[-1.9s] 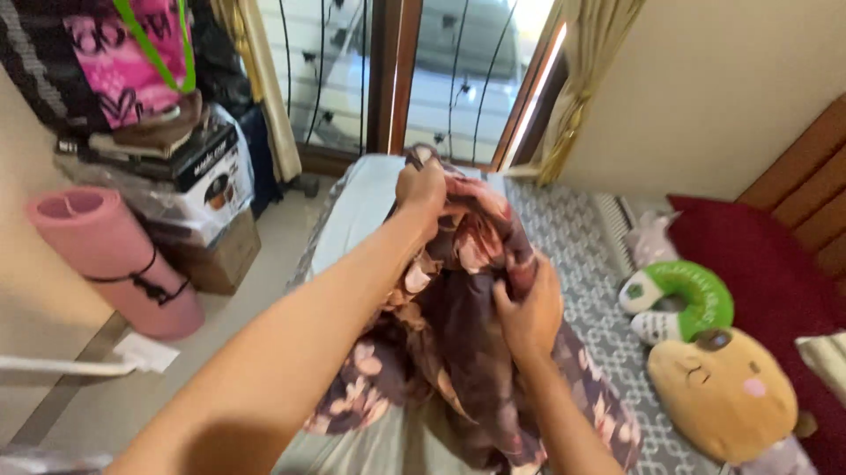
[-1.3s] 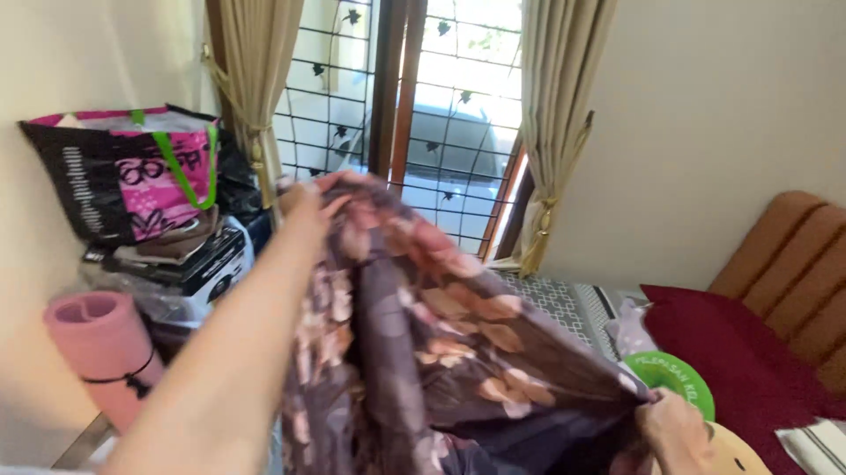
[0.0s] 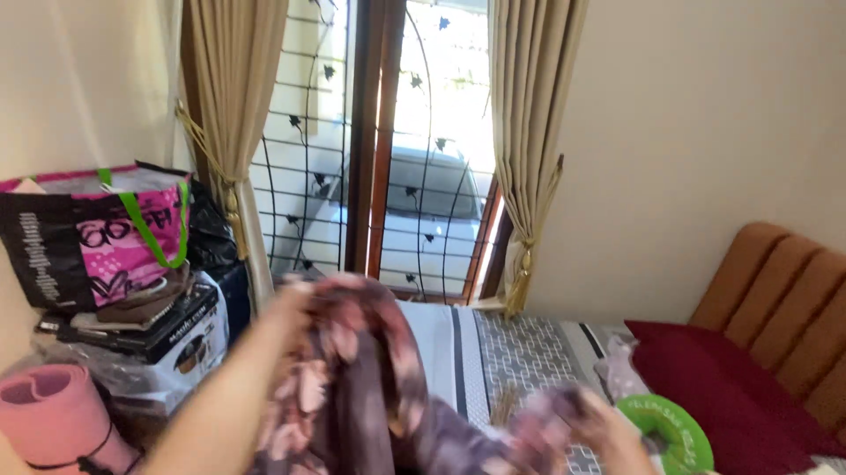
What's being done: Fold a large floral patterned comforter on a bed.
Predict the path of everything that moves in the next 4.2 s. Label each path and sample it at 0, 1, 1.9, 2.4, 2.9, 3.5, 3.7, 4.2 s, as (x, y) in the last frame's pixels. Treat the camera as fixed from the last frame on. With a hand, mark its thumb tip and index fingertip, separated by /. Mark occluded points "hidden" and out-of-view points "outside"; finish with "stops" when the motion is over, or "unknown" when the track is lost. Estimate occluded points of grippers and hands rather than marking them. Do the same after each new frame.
purple floral comforter: (383, 402) (434, 340) (423, 460) (412, 460) outside (381, 470) (382, 457) (394, 434)
left hand: (324, 259)/(338, 256) (338, 275)/(337, 276) (304, 381)/(302, 393) (395, 459)/(383, 422) outside/(301, 468) (316, 469)/(277, 462) (326, 462)/(298, 445) (336, 430)/(331, 432)
right hand: (516, 369)/(512, 360) (547, 241)/(535, 238) (544, 390)/(536, 385) outside outside (377, 450)/(391, 429) (367, 434)/(393, 411) (373, 442)/(391, 439)

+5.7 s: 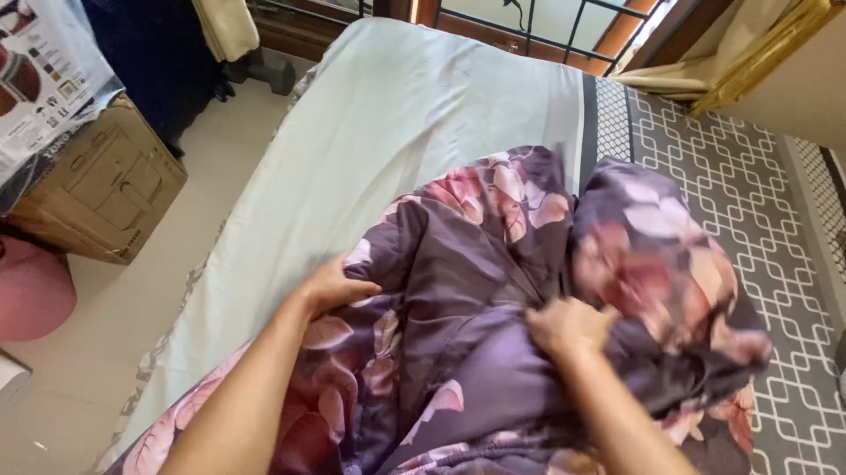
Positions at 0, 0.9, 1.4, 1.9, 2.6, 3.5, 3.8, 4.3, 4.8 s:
purple floral comforter: (496, 336) (556, 366) (443, 270) (428, 314) (425, 325) (427, 325) (440, 375) outside outside
left hand: (377, 291)/(363, 262) (455, 345)/(454, 345) (282, 74)/(255, 41) (410, 332)/(396, 280) (315, 266)/(332, 271) (225, 330)/(176, 329) outside/(258, 469) outside outside
right hand: (531, 312)/(557, 318) (602, 324)/(588, 309) (503, 170)/(507, 163) (668, 296)/(688, 313) (423, 103)/(405, 77) (359, 331)/(373, 302) (348, 351)/(378, 316) outside outside

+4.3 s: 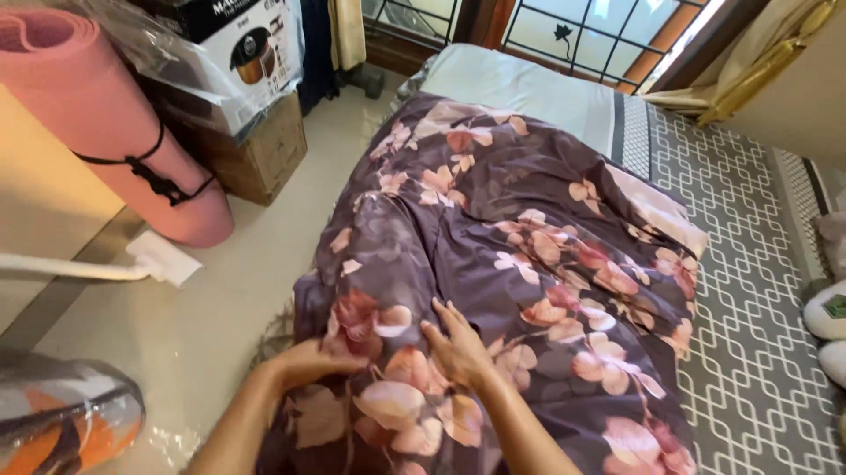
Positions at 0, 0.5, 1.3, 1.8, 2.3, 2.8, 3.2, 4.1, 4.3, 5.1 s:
purple floral comforter: (489, 297) (458, 308) (507, 313) (464, 318) (454, 318) (455, 314) (445, 329) (467, 264) (479, 260) (480, 258)
left hand: (360, 352)/(363, 336) (270, 345)/(250, 343) (321, 400)/(316, 401) (227, 386)/(209, 360) outside/(463, 425) outside/(578, 455) outside (554, 342)/(557, 280) (568, 313)/(555, 250) (563, 279)/(547, 221)
right hand: (426, 325)/(438, 299) (433, 348)/(445, 314) outside/(389, 415) (411, 459)/(404, 433) outside outside outside (634, 354)/(654, 337) (661, 316)/(670, 314) (708, 216)/(701, 216)

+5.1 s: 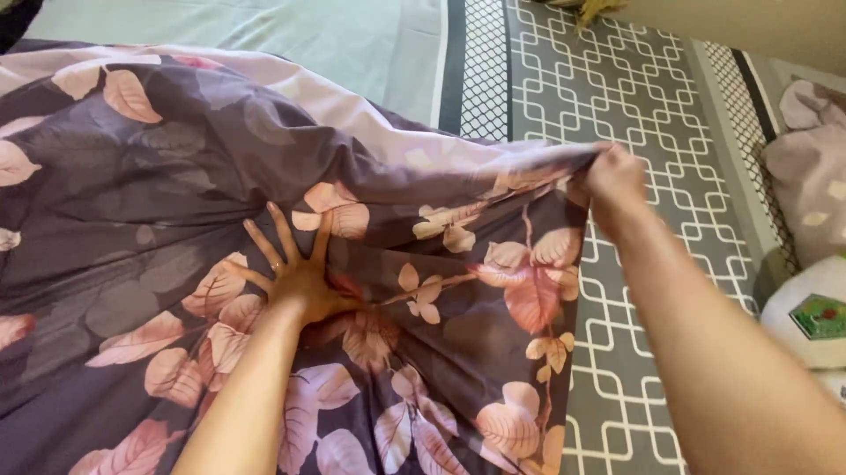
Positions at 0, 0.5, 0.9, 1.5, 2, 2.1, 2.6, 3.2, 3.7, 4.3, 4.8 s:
purple floral comforter: (284, 270) (294, 251) (289, 234) (317, 264) outside stops
stick broom with green handle: hidden hidden hidden hidden hidden (563, 273) outside outside outside (426, 354) (505, 404)
left hand: (368, 312)/(327, 212) (373, 305)/(327, 213) (377, 302)/(324, 211) (367, 280)/(317, 192) (372, 244)/(340, 192) (358, 248)/(339, 208) (471, 348)/(459, 304) outside outside outside outside
right hand: (588, 153)/(578, 153) (480, 180)/(485, 145) (399, 196)/(399, 167) (558, 267)/(559, 269) (515, 301)/(516, 295) (529, 303)/(530, 298) (844, 357)/outside unknown

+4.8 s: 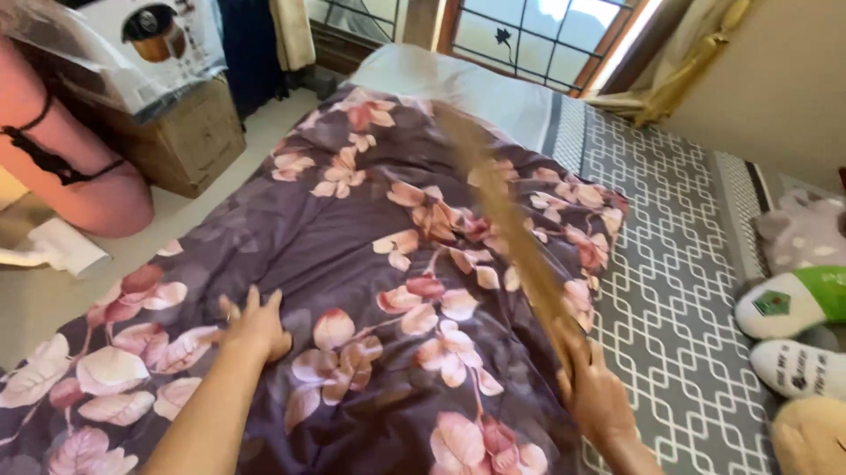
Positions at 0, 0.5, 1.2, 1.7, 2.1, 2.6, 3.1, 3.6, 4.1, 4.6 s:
stick broom with green handle: (542, 297) (592, 347) (626, 302) (574, 240) (466, 296) (301, 373) outside outside outside outside
left hand: (286, 343)/(277, 293) (344, 330)/(341, 280) (373, 336)/(356, 303) (480, 454)/(484, 427) outside/(355, 468) outside/(86, 441) outside/(123, 459) outside outside outside
right hand: (556, 376)/(551, 330) (590, 387)/(604, 341) (592, 369)/(630, 314) (494, 268)/(572, 220) (403, 414)/(463, 341) outside outside outside outside outside

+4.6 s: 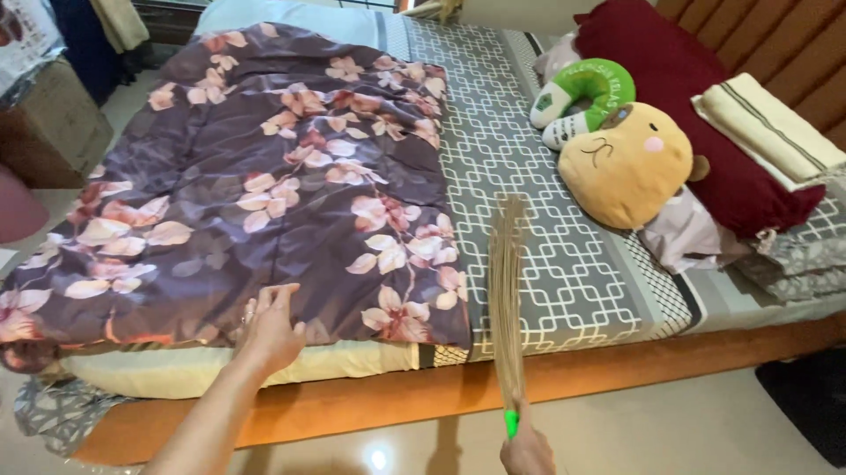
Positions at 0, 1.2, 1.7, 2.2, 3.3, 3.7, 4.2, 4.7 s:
stick broom with green handle: (508, 343) outside outside outside outside outside outside outside
left hand: (303, 327)/(295, 285) (721, 146)/(757, 88) outside outside outside outside outside outside
right hand: (513, 427)/(533, 378) outside outside outside outside outside outside outside

